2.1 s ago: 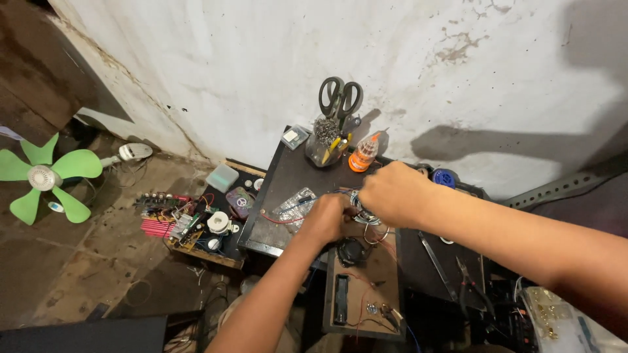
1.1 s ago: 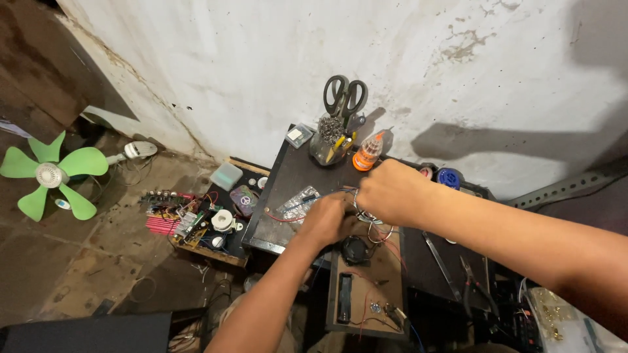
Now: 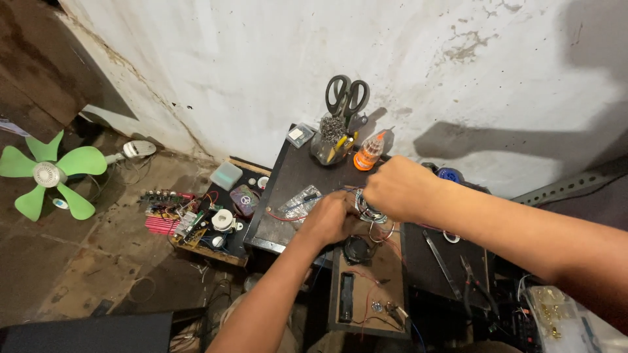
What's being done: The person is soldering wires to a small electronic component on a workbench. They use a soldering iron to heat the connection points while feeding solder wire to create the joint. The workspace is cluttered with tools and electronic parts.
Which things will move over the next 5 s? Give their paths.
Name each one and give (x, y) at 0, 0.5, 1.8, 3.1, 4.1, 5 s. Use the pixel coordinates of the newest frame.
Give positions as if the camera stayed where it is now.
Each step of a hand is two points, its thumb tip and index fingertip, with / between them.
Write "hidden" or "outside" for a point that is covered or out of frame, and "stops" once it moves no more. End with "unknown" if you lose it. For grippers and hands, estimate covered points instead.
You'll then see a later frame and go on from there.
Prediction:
right hand: (384, 193)/(388, 202) (384, 196)/(381, 186) (383, 194)/(382, 197) (382, 195)/(383, 194) (378, 195)/(381, 194) (380, 195)/(378, 185)

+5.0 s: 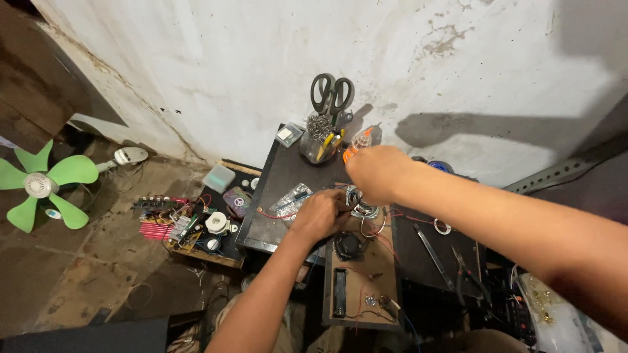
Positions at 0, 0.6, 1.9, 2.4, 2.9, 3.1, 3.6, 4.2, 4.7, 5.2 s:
right hand: (369, 191)/(367, 181) (367, 190)/(368, 187) (361, 183)/(361, 188) (366, 183)/(368, 181) (354, 193)/(354, 197) (354, 180)/(357, 185) (356, 193)/(360, 205) (364, 188)/(367, 198) (361, 190)/(363, 190) (369, 189)/(372, 194)

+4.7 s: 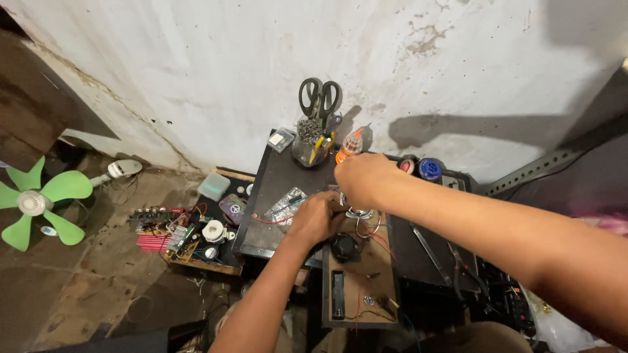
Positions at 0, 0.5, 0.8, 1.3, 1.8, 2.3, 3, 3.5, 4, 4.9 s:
small metal-shaft screwdriver: hidden hidden hidden (354, 199) hidden hidden (347, 199) (347, 195) (347, 190) (353, 183)
left hand: (344, 218)/(345, 213) (344, 219)/(345, 214) (344, 219)/(340, 208) (342, 218)/(343, 214) (341, 218)/(343, 213) (341, 212)/(340, 207) (331, 215)/(329, 210) (338, 217)/(346, 206) (346, 215)/(347, 213) (358, 181)/(363, 191)
right hand: (354, 191)/(357, 190) (362, 189)/(365, 193) (361, 193)/(354, 181) (363, 188)/(363, 177) (363, 189)/(363, 192) (354, 193)/(358, 202) (361, 190)/(361, 186) (359, 197)/(364, 203) (380, 189)/(359, 189) (359, 183)/(365, 173)

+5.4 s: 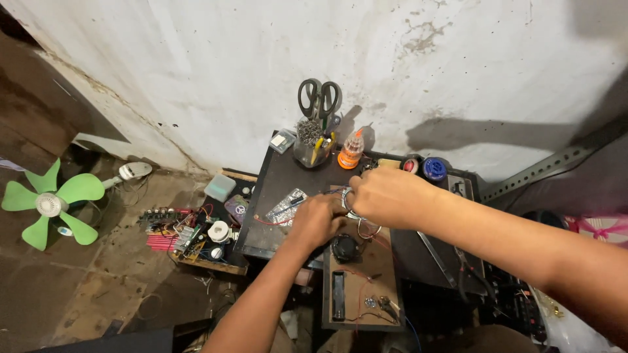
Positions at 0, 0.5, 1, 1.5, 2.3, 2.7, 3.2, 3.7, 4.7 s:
left hand: (345, 219)/(344, 215) (348, 215)/(345, 216) (347, 218)/(342, 216) (340, 214)/(337, 217) (342, 211)/(342, 210) (338, 212)/(342, 212) (334, 209)/(336, 211) (349, 204)/(355, 193) (346, 202)/(355, 195)
right hand: (366, 198)/(371, 203) (371, 198)/(370, 194) (361, 201)/(363, 204) (369, 180)/(372, 177) (374, 194)/(376, 196) (378, 191)/(384, 197) (366, 196)/(371, 204) (366, 203)/(375, 211) (364, 193)/(373, 205)

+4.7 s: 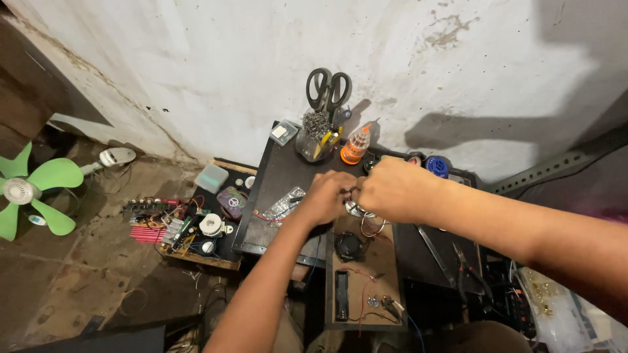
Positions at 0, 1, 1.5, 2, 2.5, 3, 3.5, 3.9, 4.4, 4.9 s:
left hand: (350, 200)/(360, 193) (350, 201)/(360, 203) (348, 203)/(357, 207) (350, 200)/(355, 206) (350, 202)/(356, 207) (350, 199)/(357, 208) (348, 202)/(356, 204) (347, 205)/(355, 205) (347, 203)/(356, 207) (345, 205)/(352, 204)
right hand: (374, 192)/(383, 204) (377, 198)/(377, 198) (375, 202)/(375, 204) (370, 198)/(380, 191) (375, 193)/(381, 192) (379, 194)/(386, 206) (372, 196)/(372, 201) (361, 199)/(367, 192) (374, 198)/(375, 199) (367, 199)/(371, 203)

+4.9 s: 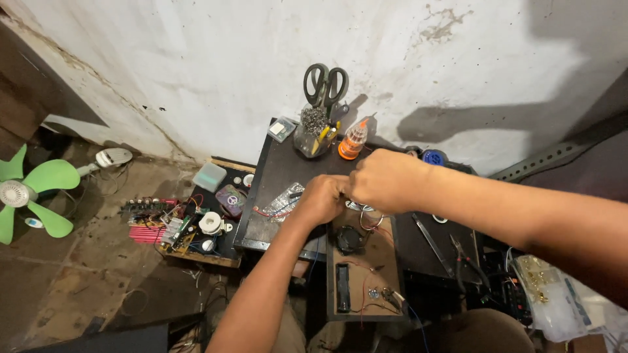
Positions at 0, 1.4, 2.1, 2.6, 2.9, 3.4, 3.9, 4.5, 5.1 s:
left hand: (345, 198)/(352, 197) (343, 197)/(354, 200) (349, 199)/(355, 203) (344, 200)/(354, 202) (347, 196)/(357, 196) (347, 201)/(357, 203) (349, 195)/(349, 197) (344, 189)/(350, 184) (367, 202)/(363, 181)
right hand: (367, 191)/(371, 195) (368, 186)/(374, 193) (362, 192)/(369, 196) (366, 187)/(375, 194) (362, 192)/(362, 180) (369, 189)/(373, 195) (360, 192)/(361, 185) (377, 195)/(376, 199) (422, 170)/(429, 175)

